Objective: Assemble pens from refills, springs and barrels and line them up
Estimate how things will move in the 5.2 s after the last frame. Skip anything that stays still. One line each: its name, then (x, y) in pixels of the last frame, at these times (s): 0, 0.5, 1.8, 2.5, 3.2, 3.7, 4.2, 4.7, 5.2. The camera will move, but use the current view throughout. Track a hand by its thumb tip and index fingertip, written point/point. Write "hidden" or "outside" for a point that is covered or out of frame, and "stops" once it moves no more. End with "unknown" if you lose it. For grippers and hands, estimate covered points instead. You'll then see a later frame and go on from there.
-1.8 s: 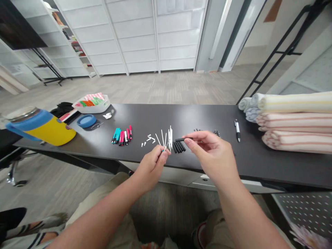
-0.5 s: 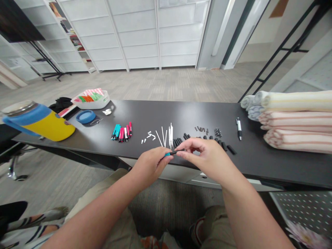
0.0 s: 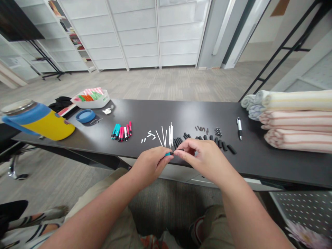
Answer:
teal pen barrel: (167, 155) (168, 156) (170, 158) (170, 158) (167, 156) (160, 153) (161, 154) stops
thin black pen tube: (173, 153) (178, 154) (179, 157) (179, 155) (178, 153) (170, 145) (171, 146) stops
black rubber grip sleeve: (232, 149) (232, 149) (232, 149) (232, 149) (230, 148) (229, 147) (216, 142) (194, 134) (190, 136)
right hand: (176, 152)/(179, 156) (176, 157)/(176, 160) (178, 160)/(179, 159) (177, 157)/(181, 164) (199, 148)/(195, 143) (233, 150)/(232, 149) unknown

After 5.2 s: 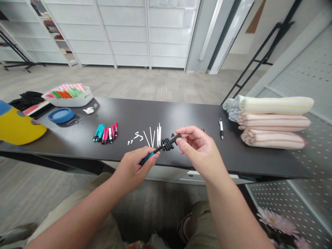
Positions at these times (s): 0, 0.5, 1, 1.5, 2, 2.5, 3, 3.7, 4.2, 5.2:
teal pen barrel: (147, 158) (148, 158) (147, 158) (148, 157) (149, 158) (149, 159) (151, 162) (155, 162) (157, 156) (158, 160)
thin black pen tube: (158, 149) (159, 149) (158, 149) (158, 149) (159, 149) (160, 149) (162, 156) hidden hidden hidden
black rubber grip sleeve: (176, 138) (175, 138) (173, 139) (161, 154) (174, 137) (170, 142) (171, 152) (167, 157) (174, 150) (172, 157)
left hand: (157, 157)/(158, 158) (157, 157)/(158, 158) (157, 157)/(157, 159) (156, 156)/(158, 158) (157, 157)/(159, 159) (157, 158)/(157, 161) (159, 163)/(157, 167) (159, 165)/(159, 165) (159, 160)/(157, 161) (159, 165)/(156, 166)
right hand: (177, 140)/(176, 135) (175, 140)/(175, 135) (175, 141)/(179, 141) (163, 160)/(160, 159) (173, 141)/(177, 134) (169, 145)/(173, 139) (167, 157)/(169, 152) (162, 162)/(163, 158) (173, 156)/(172, 151) (169, 162)/(165, 161)

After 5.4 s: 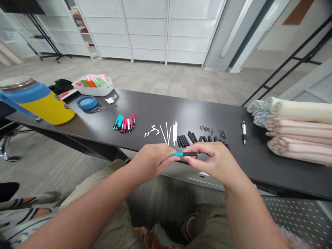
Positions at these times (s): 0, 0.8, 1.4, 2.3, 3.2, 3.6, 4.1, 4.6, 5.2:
teal pen barrel: (176, 155) (176, 156) (177, 149) (209, 156) (237, 146) (228, 154) (213, 159) (206, 159) (202, 143)
black rubber grip sleeve: (191, 154) (190, 156) (192, 149) (188, 146) (194, 141) (197, 139) (191, 148) (185, 150) (184, 146)
left hand: (177, 159)/(173, 159) (178, 160)/(174, 159) (175, 154)/(178, 149) (180, 168)/(179, 160) (181, 168)/(176, 168) (180, 167)/(176, 168) (179, 167)/(174, 169) (178, 166)/(173, 169) (180, 158)/(175, 151)
right hand: (187, 159)/(183, 157) (183, 159)/(182, 159) (188, 152)/(187, 150) (184, 149)/(189, 149) (216, 132)/(199, 151) (199, 136)/(194, 138) (183, 148)/(191, 150) (179, 151)/(183, 152) (185, 149)/(190, 145)

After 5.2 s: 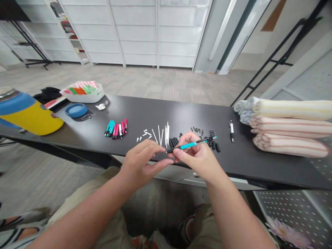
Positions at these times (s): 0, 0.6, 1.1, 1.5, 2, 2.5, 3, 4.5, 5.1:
teal pen barrel: (190, 145) (184, 148) (174, 143) (155, 127) (152, 129) (142, 136) (139, 137) (144, 139) (144, 139)
black rubber grip sleeve: (174, 149) (166, 151) (164, 151) (159, 147) (161, 146) (160, 143) (160, 141) (164, 148) (164, 147)
small metal pen tip cone: hidden hidden hidden hidden hidden (212, 131) (170, 143) hidden (172, 151)
left hand: (170, 161)/(165, 155) (166, 156)/(166, 152) (165, 154)/(165, 155) (158, 141)/(160, 142) (160, 141)/(159, 137) (159, 142)/(153, 139) (156, 141)/(149, 138) (161, 147)/(157, 143) (160, 147)/(159, 144)
right hand: (174, 152)/(179, 147) (174, 152)/(170, 150) (167, 154)/(168, 153) (221, 131)/(220, 132) (216, 138)/(215, 139) (214, 133)/(214, 134) (173, 148)/(172, 146) (169, 153)/(172, 163) (168, 154)/(173, 162)

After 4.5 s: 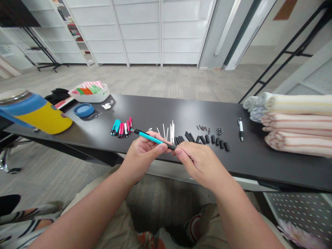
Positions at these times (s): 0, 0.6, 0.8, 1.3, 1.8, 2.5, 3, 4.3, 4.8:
teal pen barrel: (149, 138) (150, 138) (150, 137) (146, 142) (145, 130) (135, 125) (122, 131) (156, 125) (198, 106)
black rubber grip sleeve: (171, 147) (171, 146) (170, 146) (169, 153) (161, 145) hidden hidden (169, 140) (209, 122)
left hand: (167, 146)/(162, 142) (166, 145)/(165, 143) (166, 145)/(164, 143) (165, 154)/(163, 149) (156, 135)/(160, 132) (130, 119)/(140, 136) (112, 119)/(123, 143) (154, 133)/(168, 126) (179, 149)/(180, 146)
right hand: (176, 152)/(179, 161) (174, 152)/(179, 161) (174, 152)/(180, 163) (175, 153)/(178, 174) (165, 151)/(167, 168) (167, 147)/(157, 162) (166, 148)/(154, 158) (175, 144)/(173, 160) (216, 128)/(211, 143)

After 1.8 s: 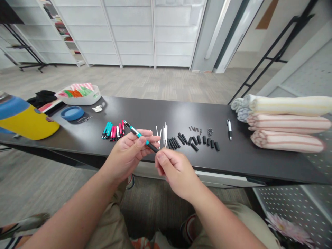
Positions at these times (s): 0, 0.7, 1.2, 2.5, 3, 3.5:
teal pen barrel: (136, 133) (126, 129) (112, 135) (147, 128) (187, 109) (153, 131)
black rubber grip sleeve: (153, 147) hidden hidden (160, 142) (198, 123) (168, 140)
left hand: (148, 138)/(151, 134) (120, 123)/(131, 139) (102, 123)/(114, 147) (145, 137)/(160, 128) (171, 151)/(172, 148) (165, 148)/(167, 144)
right hand: (157, 154)/(159, 171) (159, 149)/(150, 165) (158, 151)/(147, 161) (166, 146)/(165, 162) (204, 130)/(200, 143) (175, 144)/(175, 158)

